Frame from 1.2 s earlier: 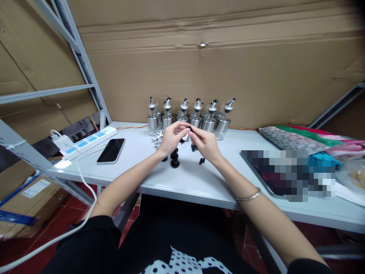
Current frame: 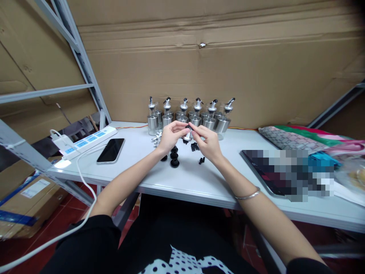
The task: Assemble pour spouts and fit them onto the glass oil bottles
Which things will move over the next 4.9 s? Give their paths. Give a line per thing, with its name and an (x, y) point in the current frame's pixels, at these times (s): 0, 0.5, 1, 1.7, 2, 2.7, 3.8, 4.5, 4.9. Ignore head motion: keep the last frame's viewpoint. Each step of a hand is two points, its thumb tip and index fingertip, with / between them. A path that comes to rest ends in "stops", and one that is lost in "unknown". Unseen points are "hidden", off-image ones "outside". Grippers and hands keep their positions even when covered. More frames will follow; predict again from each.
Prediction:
silver pour spout with black base: (188, 136) (187, 134) (189, 136) (199, 135) (199, 136) (200, 137) (202, 137) (204, 134) (211, 125)
thin black spout lever: (188, 126) (185, 125) (188, 128) (194, 129) (195, 131) (197, 132) hidden hidden hidden
glass oil bottle with steel sleeve: hidden hidden hidden hidden hidden hidden hidden (150, 114) (142, 88)
left hand: (192, 130)/(187, 126) (189, 129)/(184, 127) (189, 128)/(184, 130) (196, 136)/(188, 134) (195, 134)/(190, 137) (195, 136)/(196, 134) (155, 110)/(148, 101) (148, 92)/(154, 102) (154, 82)/(154, 77)
right hand: (192, 132)/(186, 123) (182, 139)/(182, 123) (184, 141)/(184, 126) (192, 138)/(192, 127) (190, 138)/(194, 130) (190, 138)/(197, 126) (195, 138)/(201, 135) (196, 133)/(199, 132) (207, 124)/(204, 119)

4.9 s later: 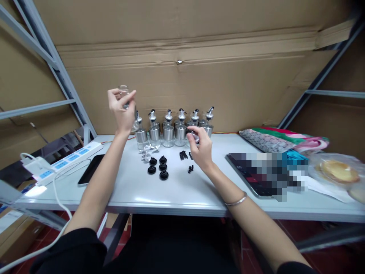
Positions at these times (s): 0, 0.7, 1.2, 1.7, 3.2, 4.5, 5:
silver pour spout with black base: (194, 135) (205, 127) (189, 131) (182, 136) (187, 140) (141, 114) (141, 114)
glass oil bottle with steel sleeve: (125, 104) (177, 161) (179, 160) (179, 160) (182, 163) (145, 129) (145, 129)
left hand: (136, 97)/(136, 92) (186, 141)/(189, 128) (188, 149)/(181, 132) (188, 150)/(180, 131) (193, 168)/(186, 151) (147, 133)/(136, 125) (142, 136)/(134, 132)
right hand: (189, 134)/(187, 130) (204, 129)/(205, 124) (192, 127)/(197, 121) (183, 130)/(178, 121) (192, 135)/(190, 121) (203, 126)/(201, 122) (200, 128)/(198, 123)

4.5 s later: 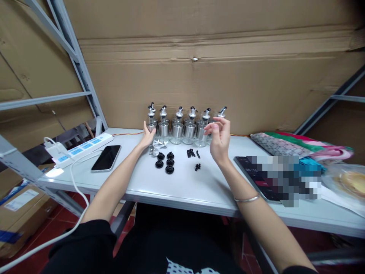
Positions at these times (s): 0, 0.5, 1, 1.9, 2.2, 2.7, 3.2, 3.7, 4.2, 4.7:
silver pour spout body: (155, 152) (155, 152) (155, 150) (163, 145) (170, 146) (178, 145) (184, 142) (186, 144) stops
left hand: (157, 128)/(146, 120) (151, 132)/(143, 127) (161, 152)/(159, 141) (164, 148)/(164, 149) (169, 143)/(168, 145) (180, 138)/(175, 136) (185, 144)/(185, 143) (191, 156)/(181, 150) (192, 159)/(178, 154) (190, 161)/(177, 153)
right hand: (215, 125)/(213, 120) (212, 127)/(211, 121) (207, 129)/(207, 123) (196, 135)/(193, 131) (192, 137)/(189, 135) (182, 147)/(181, 144) (187, 139)/(185, 140) (188, 137)/(187, 143) (191, 148)/(191, 151) (197, 163)/(196, 164)

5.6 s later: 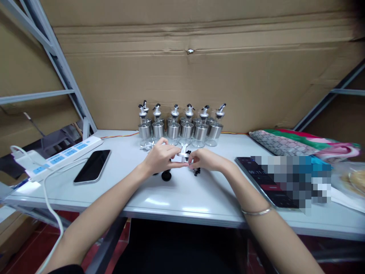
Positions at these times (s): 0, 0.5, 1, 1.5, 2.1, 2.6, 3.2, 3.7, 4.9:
silver pour spout body: (184, 151) (185, 153) (184, 152) (184, 151) (184, 151) (183, 151) (184, 150) (184, 151) (189, 143)
small black nozzle tip: (192, 162) (190, 154) (189, 152) (189, 142) (189, 144) (188, 145) (190, 145) (191, 145) (196, 137)
left hand: (189, 165)/(175, 159) (189, 167)/(176, 160) (189, 167)/(176, 159) (190, 167)/(177, 159) (188, 164)/(177, 158) (187, 165)/(177, 158) (188, 163)/(180, 155) (187, 164)/(179, 155) (173, 148)/(172, 152)
right hand: (190, 168)/(189, 166) (189, 168)/(189, 166) (190, 157)/(188, 162) (190, 142)/(193, 143) (190, 144)/(192, 146) (189, 146)/(194, 148) (191, 142)/(187, 143) (190, 142)/(184, 143) (195, 133)/(189, 137)

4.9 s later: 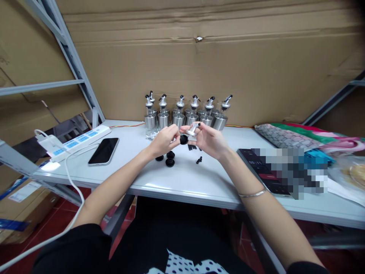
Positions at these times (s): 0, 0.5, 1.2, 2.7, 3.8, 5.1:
silver pour spout body: (192, 131) (200, 124) (197, 129) (187, 128) (185, 131) (186, 140)
small black nozzle tip: (199, 124) (206, 119) (202, 122) hidden hidden hidden
left hand: (177, 137)/(176, 140) (181, 139)/(188, 137) (184, 146)/(186, 145) (179, 140)/(186, 129) (181, 143)/(183, 136) (183, 139)/(179, 137)
right hand: (199, 122)/(192, 126) (208, 115)/(200, 121) (201, 120)/(198, 125) (191, 131)/(193, 128) (186, 144)/(190, 136) (186, 140)/(188, 133)

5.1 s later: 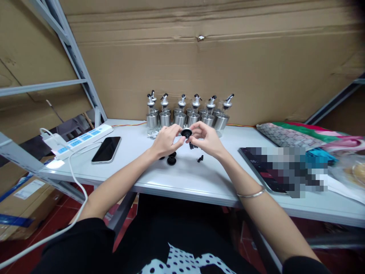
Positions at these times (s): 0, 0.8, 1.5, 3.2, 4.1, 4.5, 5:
round black stopper: (186, 133) (185, 139) (184, 138) (188, 141) (179, 140) stops
thin black spout lever: hidden hidden hidden (201, 145) (191, 129) (190, 130) (189, 131)
left hand: (184, 137)/(181, 136) (181, 144)/(177, 144) (181, 143)/(176, 144) (189, 145)/(192, 140) (180, 144)/(191, 123) (179, 142)/(189, 122) (180, 143)/(188, 127)
right hand: (188, 139)/(190, 131) (187, 145)/(188, 137) (186, 143)/(186, 137) (203, 145)/(204, 146) (192, 134)/(198, 134) (190, 137)/(196, 136) (189, 137)/(193, 138)

